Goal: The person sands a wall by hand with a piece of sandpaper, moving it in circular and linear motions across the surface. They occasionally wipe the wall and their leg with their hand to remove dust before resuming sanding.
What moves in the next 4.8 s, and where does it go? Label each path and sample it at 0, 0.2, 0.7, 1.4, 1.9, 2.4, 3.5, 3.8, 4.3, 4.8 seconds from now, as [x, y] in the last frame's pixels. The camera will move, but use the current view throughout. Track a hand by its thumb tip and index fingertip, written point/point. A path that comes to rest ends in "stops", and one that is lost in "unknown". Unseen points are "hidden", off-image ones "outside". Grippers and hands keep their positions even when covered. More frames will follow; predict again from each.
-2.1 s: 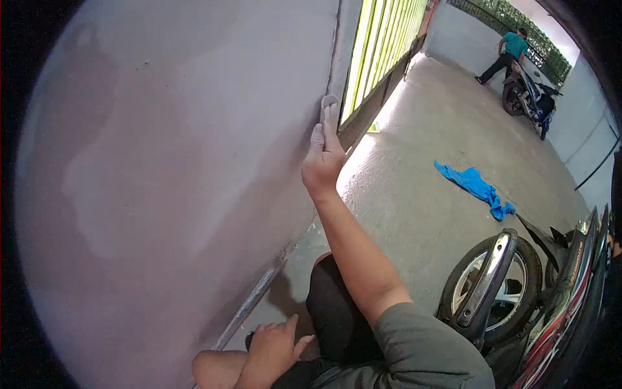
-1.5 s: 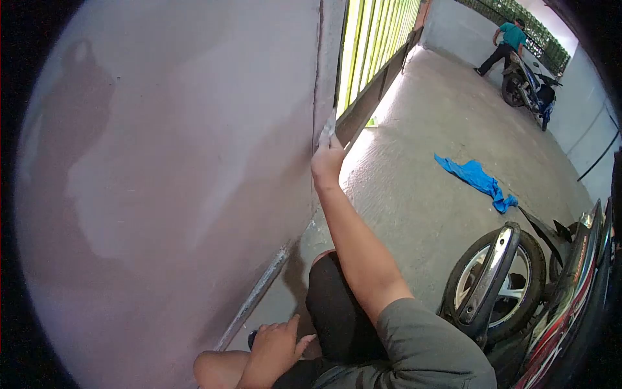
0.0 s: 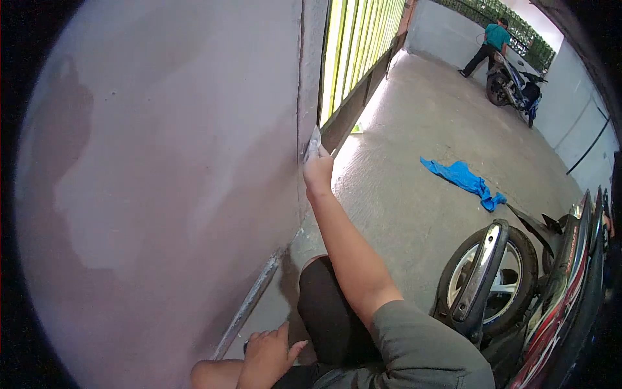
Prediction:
round sandpaper disc: [314, 139] [314, 136] [313, 137] [316, 143] [314, 145] [314, 142] [298, 135] [308, 135] stops
left hand: [307, 345]/[286, 326] [305, 345]/[285, 325] [302, 343]/[282, 326] [303, 342]/[285, 331] [307, 343]/[290, 332] [307, 340]/[290, 333] [304, 334]/[286, 327] stops
right hand: [312, 141]/[307, 141] [315, 135]/[307, 133] [313, 136]/[314, 129] [316, 141]/[315, 136] [317, 144]/[309, 140] [316, 139]/[312, 134] [293, 139]/[296, 128] [306, 133]/[305, 127] [304, 138]/[303, 130] [301, 141]/[301, 128]

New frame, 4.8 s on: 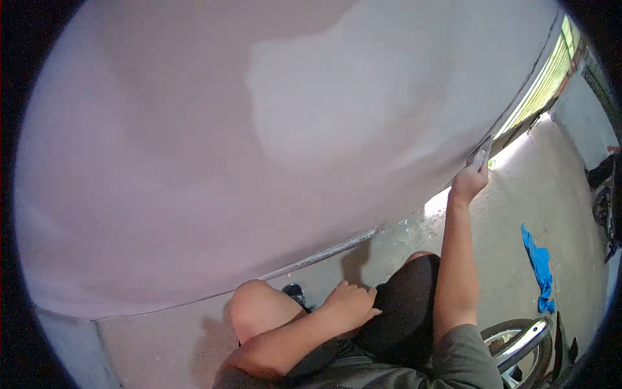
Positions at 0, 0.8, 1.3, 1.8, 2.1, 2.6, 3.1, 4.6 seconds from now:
round sandpaper disc: [482, 151] [427, 146] [436, 142] [424, 152] [423, 154] [434, 145] [447, 146] outside
right hand: [481, 150]/[482, 139] [416, 170]/[429, 136] [424, 166]/[427, 134] [419, 169]/[416, 144] [417, 164]/[415, 139] [426, 167]/[426, 136] [436, 160]/[438, 137] [481, 13]/[471, 3]

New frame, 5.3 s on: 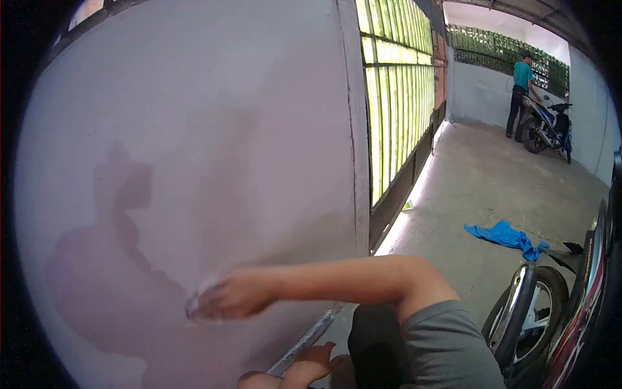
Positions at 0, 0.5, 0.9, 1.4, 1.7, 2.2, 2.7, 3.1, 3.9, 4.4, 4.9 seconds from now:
round sandpaper disc: [201, 304] [251, 290] [344, 233] [334, 214] [327, 224] [312, 237] [334, 222] [284, 249] [285, 257] [307, 265] [292, 294]
left hand: [343, 357]/[332, 344] [349, 357]/[335, 346] [344, 359]/[330, 351] [294, 365]/[282, 358] [328, 367]/[319, 355] [332, 378]/[316, 371] [333, 375]/[319, 366] [335, 377]/[322, 368] [335, 373]/[320, 364] [339, 373]/[323, 363] outside/[318, 377]
right hand: [220, 316]/[200, 315] [264, 310]/[248, 303] [335, 235]/[344, 222] [318, 237]/[324, 214] [321, 240]/[326, 217] [307, 250]/[306, 229] [328, 230]/[336, 206] [291, 265]/[281, 248] [292, 268]/[280, 253] [323, 255]/[308, 245] [311, 282]/[290, 284]

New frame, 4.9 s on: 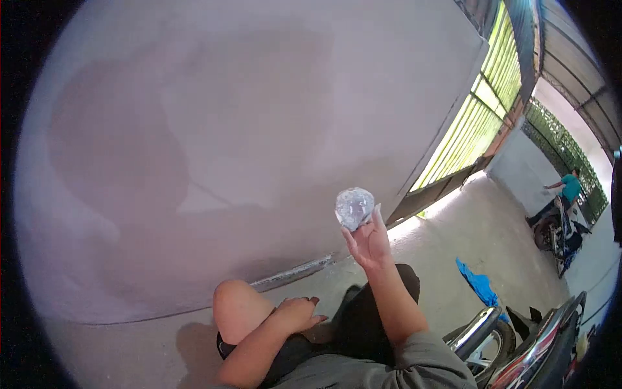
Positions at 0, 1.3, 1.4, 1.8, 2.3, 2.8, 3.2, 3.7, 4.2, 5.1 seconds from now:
round sandpaper disc: [355, 209] [402, 148] [386, 159] [377, 172] [385, 175] [374, 180] [371, 182] [384, 174] [379, 179] [363, 186]
left hand: [325, 318]/[314, 302] [330, 303]/[320, 289] [325, 302]/[313, 288] [318, 302]/[305, 288] [318, 301]/[303, 288] [312, 301]/[299, 287] stops
right hand: [377, 206]/[357, 201] [389, 159]/[402, 142] [377, 173]/[385, 154] [367, 186]/[376, 168] [379, 184]/[388, 167] [363, 192]/[372, 176] [360, 198]/[368, 181] [373, 186]/[382, 170] [370, 189]/[379, 174] [357, 200]/[362, 185]

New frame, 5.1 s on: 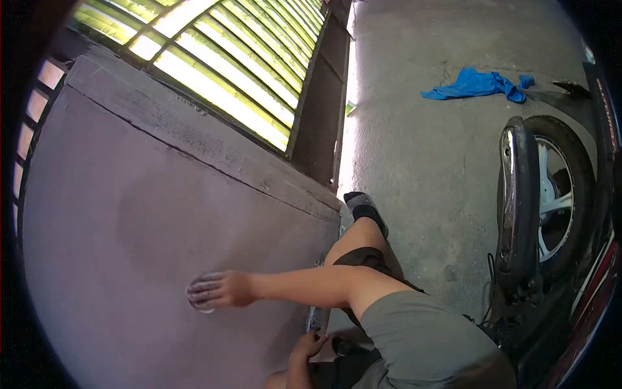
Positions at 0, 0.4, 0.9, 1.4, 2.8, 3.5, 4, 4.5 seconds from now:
round sandpaper disc: [203, 293] [206, 264] [201, 253] [201, 261] [208, 275] [218, 224] [235, 206] [217, 208]
right hand: [217, 301]/[198, 302] [218, 282]/[198, 278] [210, 272]/[191, 265] [216, 284]/[196, 284] [219, 271]/[198, 270] [228, 236]/[209, 224] [231, 218]/[227, 199] [228, 219]/[217, 202]

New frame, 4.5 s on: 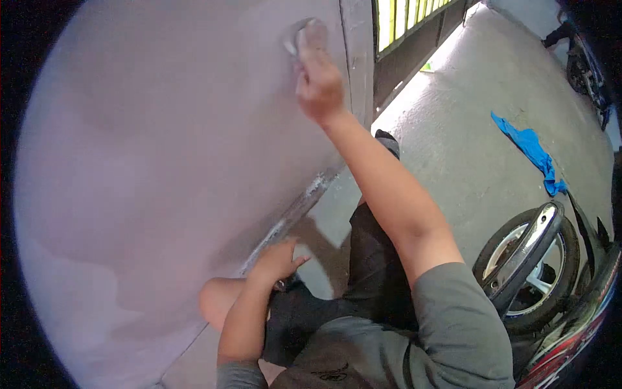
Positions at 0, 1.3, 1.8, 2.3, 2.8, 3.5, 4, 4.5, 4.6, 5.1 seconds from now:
round sandpaper disc: [305, 40] [326, 65] [333, 81] [349, 84] [335, 93] [338, 88] [343, 81] [350, 77] [335, 83] hidden
right hand: [307, 62]/[313, 33] [312, 68]/[326, 58] [326, 82]/[335, 75] [345, 91]/[348, 86] [324, 99]/[326, 94] [336, 94]/[335, 96] [334, 87]/[333, 89] [350, 76]/[337, 86] [337, 78]/[326, 88] unknown

